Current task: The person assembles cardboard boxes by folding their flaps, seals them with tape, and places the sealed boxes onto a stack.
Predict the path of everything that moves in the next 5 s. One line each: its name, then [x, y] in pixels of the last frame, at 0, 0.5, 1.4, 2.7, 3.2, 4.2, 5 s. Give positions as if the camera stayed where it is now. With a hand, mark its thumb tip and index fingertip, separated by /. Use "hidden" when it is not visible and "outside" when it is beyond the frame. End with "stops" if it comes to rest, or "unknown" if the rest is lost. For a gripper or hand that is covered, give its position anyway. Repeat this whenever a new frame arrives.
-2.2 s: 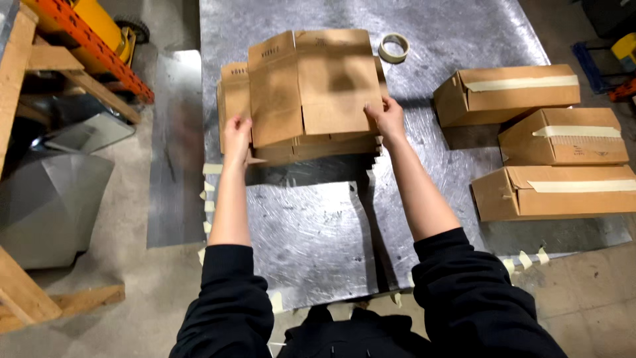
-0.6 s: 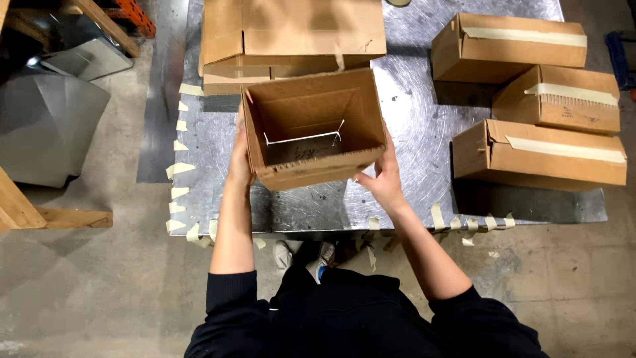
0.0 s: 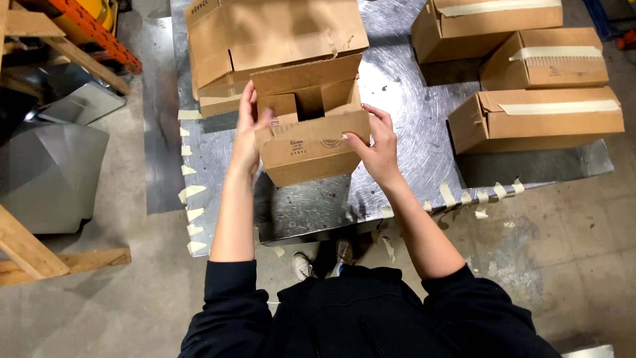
small cardboard box: [310, 121] [312, 131] [309, 123] [318, 131] [317, 140] [312, 135] [311, 137]
masking tape strip: hidden hidden [465, 211] [376, 131] [312, 114] [306, 112] [303, 127]
left hand: [269, 116]/[250, 87] [306, 108]/[304, 101] [324, 132]/[321, 114] [330, 128]/[326, 116] [297, 109]/[297, 108] [278, 122]/[273, 123] [279, 121]/[269, 122]
right hand: [346, 135]/[352, 118] [339, 133]/[371, 90] [462, 210]/[462, 204] [386, 152]/[391, 131] [327, 116]/[328, 107] [323, 97]/[320, 89] [314, 121]/[308, 114]

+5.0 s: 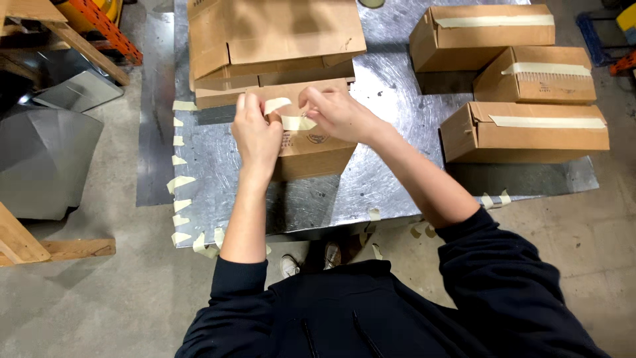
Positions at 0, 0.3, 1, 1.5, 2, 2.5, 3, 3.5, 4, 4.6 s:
masking tape strip: [295, 120] [300, 109] [297, 114] [295, 116] [308, 111] [308, 110] [311, 109] [304, 109] [300, 112] [300, 155]
left hand: [272, 114]/[261, 113] [272, 114]/[261, 113] [268, 119]/[262, 120] [228, 118]/[216, 114] [307, 111]/[281, 85] [309, 110]/[281, 84] [309, 110]/[280, 85] [284, 107]/[250, 75] [260, 102]/[247, 90] [228, 122]/[245, 100]
right hand: [306, 115]/[300, 107] [323, 112]/[321, 92] [306, 110]/[323, 95] [321, 110]/[339, 76] [335, 100]/[361, 73] [333, 112]/[337, 118] [357, 104]/[362, 95] [328, 94]/[350, 67] [337, 96]/[348, 81] [384, 113]/[355, 94]

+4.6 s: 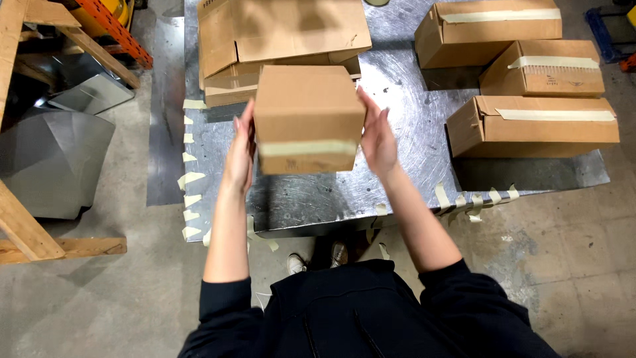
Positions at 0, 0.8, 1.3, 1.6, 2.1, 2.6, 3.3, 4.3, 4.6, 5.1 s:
masking tape strip: [189, 157] [189, 157] [189, 157] [189, 157] [189, 157] [189, 157] [189, 157] [173, 157] [174, 157] [164, 169]
masking tape strip: [191, 179] [191, 179] [191, 179] [191, 179] [191, 179] [191, 179] [191, 179] [191, 179] [191, 179] [173, 187]
left hand: [237, 115]/[253, 95] [267, 157]/[258, 136] [245, 148]/[245, 123] [274, 153]/[273, 126] [276, 117]/[264, 92] [318, 133]/[314, 114] [167, 174]/[164, 166] [188, 158]/[182, 160] [183, 167]/[180, 157] [125, 186]/[130, 183]
right hand: [388, 106]/[361, 89] [342, 150]/[355, 105] [346, 133]/[360, 101] [339, 134]/[335, 120] [329, 139]/[356, 99] [326, 137]/[318, 121] [312, 134]/[309, 119] stops

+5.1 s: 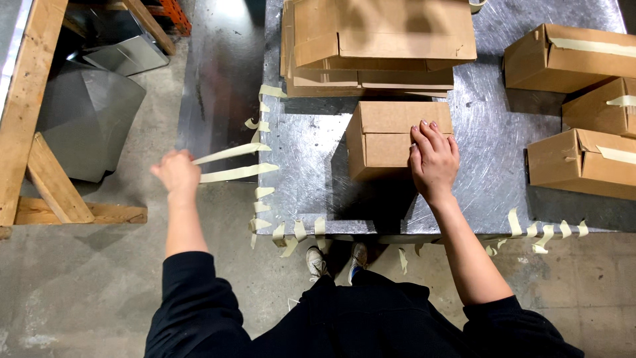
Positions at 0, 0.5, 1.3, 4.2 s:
masking tape strip: [264, 192] [264, 192] [263, 192] [79, 313]
masking tape strip: [231, 153] [234, 160] [254, 165] [254, 165]
masking tape strip: [237, 173] [248, 171] [265, 169] [265, 169]
left hand: [187, 164]/[191, 162] [227, 185]/[208, 169] [272, 193]/[271, 192] outside

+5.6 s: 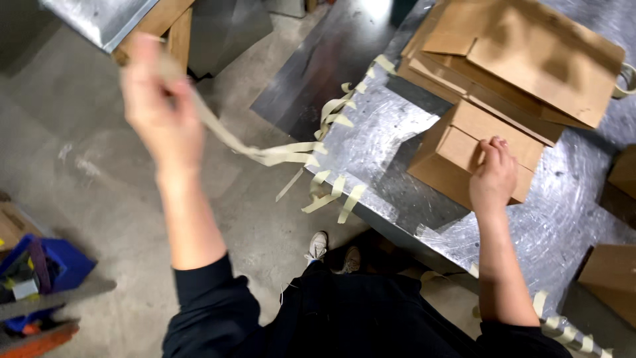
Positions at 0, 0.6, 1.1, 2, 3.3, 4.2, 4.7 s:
small cardboard box: [479, 154] [480, 155] [480, 155] [481, 159] [475, 152] [472, 153] [465, 156]
masking tape strip: [214, 124] [201, 47] [287, 44] [509, 137] [485, 143] [488, 147] [479, 147]
left hand: [169, 79]/[149, 44] outside outside [505, 103]/[486, 86] [482, 146]/[484, 94] [473, 136]/[467, 103] [465, 110]/[448, 108]
right hand: [491, 165]/[483, 145] [490, 167]/[483, 146] [492, 164]/[482, 146] [500, 139]/[499, 138] [519, 151]/[533, 146] [537, 157]/[549, 155] [517, 169]/[513, 167]

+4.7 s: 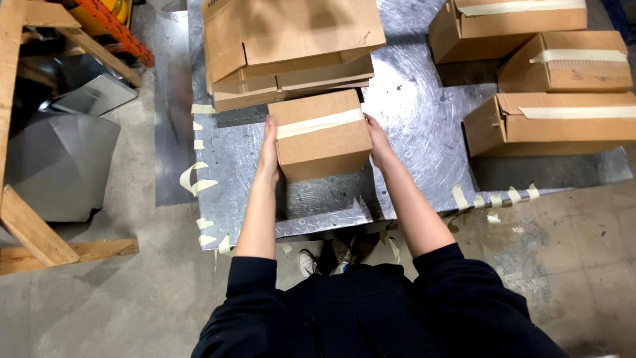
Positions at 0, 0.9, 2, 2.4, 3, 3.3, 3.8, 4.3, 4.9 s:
small cardboard box: [320, 134] [346, 112] [478, 55] [475, 62] [487, 63] stops
long cardboard box: [294, 30] [294, 30] [294, 30] [294, 30] [294, 30] [294, 30] [288, 27] [289, 31] [318, 85]
masking tape strip: [319, 123] [348, 111] [485, 52] [483, 53] [494, 48] stops
left hand: [270, 117]/[267, 116] [324, 121]/[300, 111] [461, 58]/[436, 47] [459, 61]/[439, 52] [418, 63]/[425, 64] [321, 66]/[330, 66] [214, 68]/[197, 66] [224, 65]/[205, 68] [213, 79]/[217, 72]
right hand: [361, 115]/[361, 112] [386, 97]/[390, 99] [528, 36]/[532, 30] [515, 52]/[528, 36] [469, 70]/[472, 58] [406, 75]/[406, 64] [363, 31]/[390, 16] [353, 50]/[379, 35] [380, 116]/[403, 83]

